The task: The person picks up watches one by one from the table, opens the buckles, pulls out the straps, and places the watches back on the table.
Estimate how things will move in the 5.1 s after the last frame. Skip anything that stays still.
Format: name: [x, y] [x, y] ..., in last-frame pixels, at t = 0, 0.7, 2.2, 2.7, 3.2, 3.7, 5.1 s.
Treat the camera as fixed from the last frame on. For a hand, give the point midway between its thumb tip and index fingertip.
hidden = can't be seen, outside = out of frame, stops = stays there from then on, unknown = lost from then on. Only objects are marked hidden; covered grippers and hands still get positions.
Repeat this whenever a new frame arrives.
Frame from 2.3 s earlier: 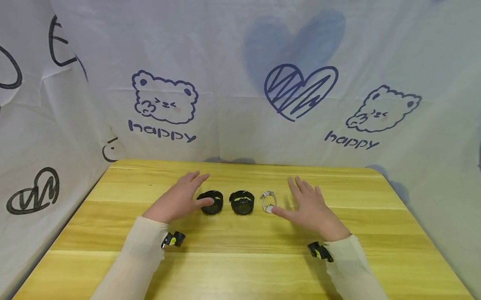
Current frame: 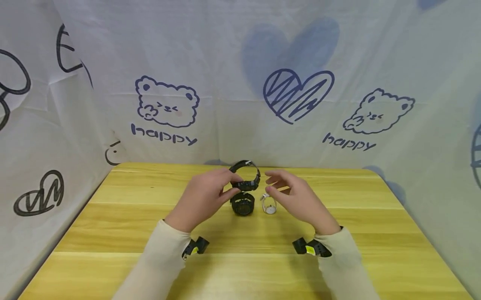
black sports wristwatch: [246, 178] [255, 190] [249, 198] [248, 200] stops
left hand: [239, 186] [248, 197] [244, 195] [247, 197] stops
right hand: [261, 180] [263, 187] [253, 195] [251, 198] [253, 199] [255, 198] [250, 199]

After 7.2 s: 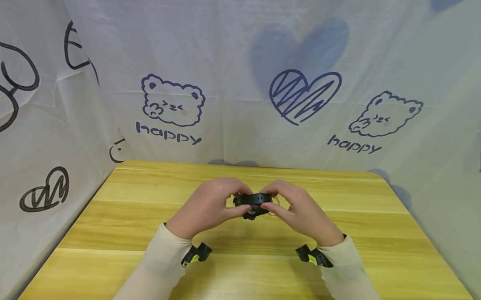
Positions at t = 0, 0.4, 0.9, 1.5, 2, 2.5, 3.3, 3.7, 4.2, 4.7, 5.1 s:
black sports wristwatch: [253, 203] [254, 202] [253, 206] [253, 205] [254, 202] [252, 206] [249, 214] [250, 211] [247, 211] [246, 215] [246, 210]

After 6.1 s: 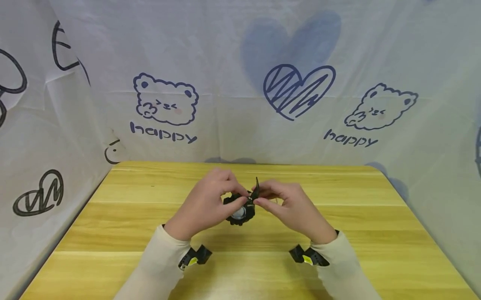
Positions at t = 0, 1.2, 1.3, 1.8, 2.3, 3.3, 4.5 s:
left hand: [245, 196] [243, 202] [243, 201] [244, 196] [247, 200] [251, 205] [249, 189]

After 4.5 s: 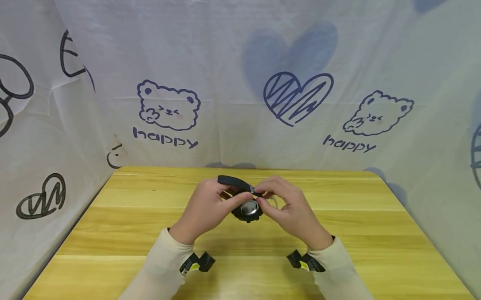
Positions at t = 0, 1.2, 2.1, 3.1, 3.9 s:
left hand: [250, 192] [251, 194] [249, 202] [248, 201] [251, 204]
right hand: [253, 194] [249, 197] [249, 205] stops

